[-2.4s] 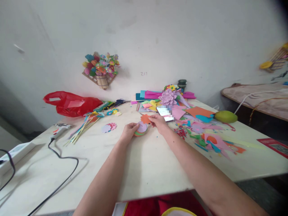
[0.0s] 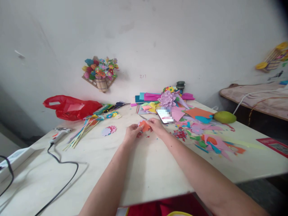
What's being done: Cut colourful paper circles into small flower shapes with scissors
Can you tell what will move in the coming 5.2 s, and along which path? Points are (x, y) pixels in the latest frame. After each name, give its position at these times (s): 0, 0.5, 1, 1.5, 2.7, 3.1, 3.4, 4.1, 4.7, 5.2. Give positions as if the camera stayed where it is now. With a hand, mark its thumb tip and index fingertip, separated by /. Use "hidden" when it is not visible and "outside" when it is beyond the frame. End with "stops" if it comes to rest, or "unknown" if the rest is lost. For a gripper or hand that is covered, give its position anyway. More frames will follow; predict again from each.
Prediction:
left hand: (145, 125)/(142, 128) (141, 124)/(138, 130) (142, 127)/(139, 131) (143, 127)/(140, 132) (141, 127)/(137, 134) (141, 127)/(141, 131) (143, 129)/(141, 132) (143, 129)/(142, 132) (143, 130)/(142, 131) (137, 123)/(143, 130)

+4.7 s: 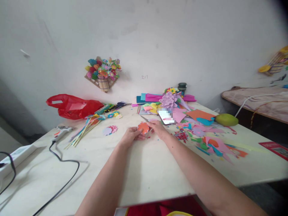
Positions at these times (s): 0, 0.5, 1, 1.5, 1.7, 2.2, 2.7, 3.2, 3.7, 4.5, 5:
left hand: (144, 130)/(143, 131) (138, 123)/(144, 130) (145, 129)/(143, 132) (145, 130)/(143, 132) (144, 130)/(143, 132) (146, 131)/(144, 133) (145, 130)/(146, 131) (145, 131)/(145, 131) (143, 130)/(146, 130) (145, 129)/(145, 129) (142, 126)/(141, 127)
right hand: (146, 122)/(147, 127) (145, 124)/(145, 127) (145, 124)/(146, 127) (145, 125)/(145, 127) (144, 125)/(146, 128) (144, 123)/(145, 127) (143, 125)/(147, 128) (143, 125)/(147, 128) (144, 125)/(147, 128) (144, 126)/(146, 128) (154, 122)/(152, 121)

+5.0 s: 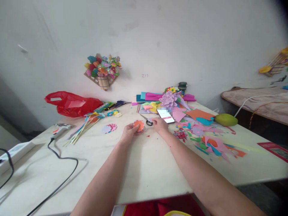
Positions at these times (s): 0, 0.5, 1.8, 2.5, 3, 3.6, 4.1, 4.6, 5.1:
black-handled scissors: (147, 121) (147, 121) (147, 121) (147, 126) (148, 127) (145, 121) (146, 123) stops
left hand: (141, 125)/(141, 126) (140, 125)/(140, 126) (140, 124)/(138, 125) (139, 124)/(137, 125) (138, 124)/(138, 124) (137, 123)/(136, 124) (136, 123)/(135, 124) (135, 123)/(134, 124) (138, 124)/(138, 125)
right hand: (154, 121)/(151, 120) (152, 123)/(150, 121) (154, 121)/(152, 121) (152, 129)/(150, 125) (153, 130)/(150, 126) (149, 128)/(144, 121) (144, 124)/(146, 127) (145, 127)/(147, 133) (146, 125)/(147, 130)

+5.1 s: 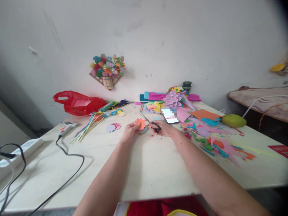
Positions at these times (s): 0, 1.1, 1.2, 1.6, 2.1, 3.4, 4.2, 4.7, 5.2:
right hand: (149, 124)/(151, 129) (148, 128)/(150, 134) stops

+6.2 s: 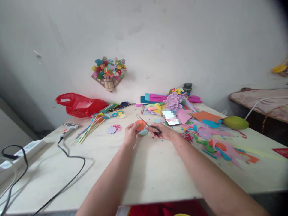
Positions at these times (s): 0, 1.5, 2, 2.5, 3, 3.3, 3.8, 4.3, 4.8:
right hand: (148, 129)/(151, 132) (144, 125)/(146, 129) (145, 127)/(148, 130) (146, 128)/(149, 131) (145, 127)/(147, 130) stops

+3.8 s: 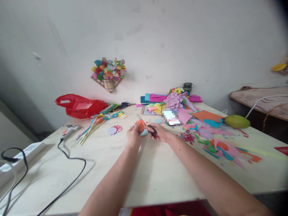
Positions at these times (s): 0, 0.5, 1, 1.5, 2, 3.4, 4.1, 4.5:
orange paper flower cutout: (140, 126) (140, 126) (140, 126) (141, 126) (141, 126) (140, 125) (147, 129) (149, 131)
black-handled scissors: (147, 125) (147, 125) (148, 125) (149, 126) (148, 126) (148, 127) (156, 119) (154, 122)
left hand: (140, 124)/(138, 128) (140, 124)/(138, 128) (140, 124)/(138, 129) (141, 124)/(139, 128) (141, 124)/(139, 128) (140, 124)/(138, 128) (147, 127)/(146, 129) (149, 129)/(148, 132)
right hand: (145, 126)/(147, 131) (145, 126)/(147, 130) (145, 127)/(148, 130) (146, 128)/(150, 131) (146, 129)/(150, 131) (142, 129)/(147, 130) (151, 122)/(153, 121) (151, 127)/(152, 121)

